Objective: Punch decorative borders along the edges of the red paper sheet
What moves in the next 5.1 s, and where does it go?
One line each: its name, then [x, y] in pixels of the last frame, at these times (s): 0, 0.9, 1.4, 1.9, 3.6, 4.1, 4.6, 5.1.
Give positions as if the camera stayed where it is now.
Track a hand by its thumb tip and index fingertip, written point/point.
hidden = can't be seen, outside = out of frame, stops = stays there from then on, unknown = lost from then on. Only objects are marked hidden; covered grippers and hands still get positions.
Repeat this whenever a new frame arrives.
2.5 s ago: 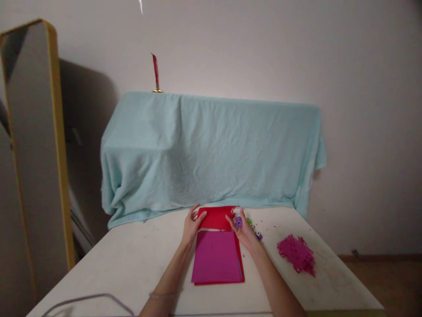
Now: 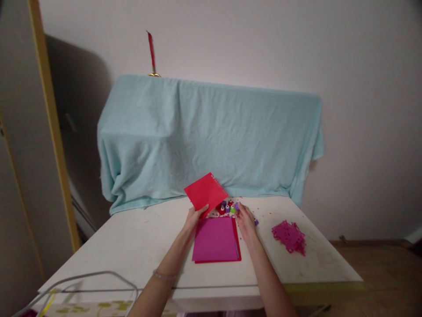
red paper sheet: [206, 194] [204, 191] [205, 192] [208, 194] [201, 194] [200, 193] stops
right hand: [239, 206]/[239, 205] [233, 208]/[232, 205] [236, 204]/[233, 204] [238, 204]/[236, 203] [231, 212]/[234, 210] [225, 210]/[226, 205] [219, 209]/[221, 202] [230, 202]/[231, 203]

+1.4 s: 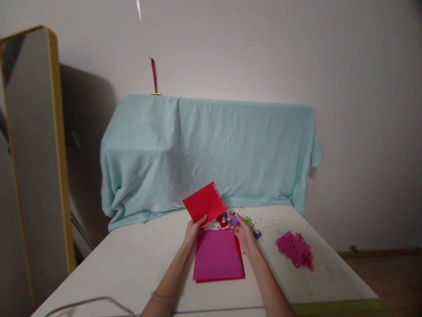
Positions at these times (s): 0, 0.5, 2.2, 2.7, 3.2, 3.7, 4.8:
red paper sheet: [205, 203] [209, 205] [201, 206] [200, 205] [199, 205] [197, 206] [192, 206]
purple craft punch: [234, 220] [236, 220] [238, 225] [240, 225] stops
left hand: [207, 217]/[207, 215] [211, 219]/[211, 217] [208, 217]/[211, 226] [206, 216]/[210, 227] unknown
right hand: [238, 216]/[234, 215] [239, 216]/[237, 214] [233, 224]/[236, 221] [227, 222]/[227, 217] [220, 221]/[222, 214] [231, 213]/[232, 214] [224, 214]/[220, 215]

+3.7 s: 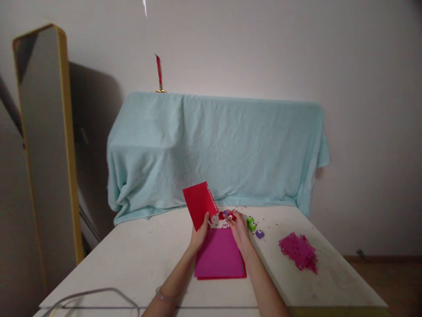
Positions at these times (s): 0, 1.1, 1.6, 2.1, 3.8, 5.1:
red craft punch: [231, 217] [224, 218] [222, 216] [218, 217] stops
right hand: [234, 212]/[235, 213] [227, 213]/[223, 213] [221, 217]/[221, 212] [219, 220]/[218, 214] stops

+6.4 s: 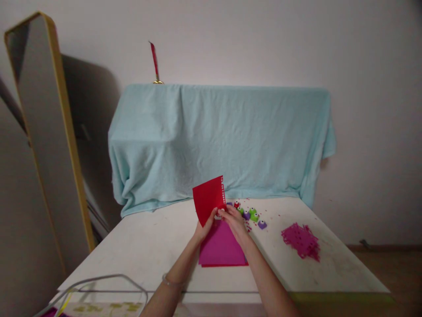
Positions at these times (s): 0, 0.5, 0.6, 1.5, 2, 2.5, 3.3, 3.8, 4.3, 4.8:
red paper sheet: [209, 198] [210, 198] [210, 198] [210, 198] [211, 198] [211, 195] [209, 195] [207, 198] [223, 204] [217, 207]

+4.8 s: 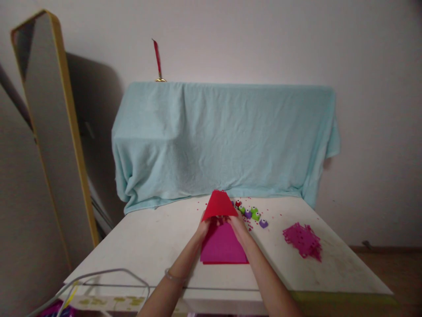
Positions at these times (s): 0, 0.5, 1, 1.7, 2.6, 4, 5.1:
red paper sheet: [219, 205] [210, 200] [218, 204] [200, 199] stops

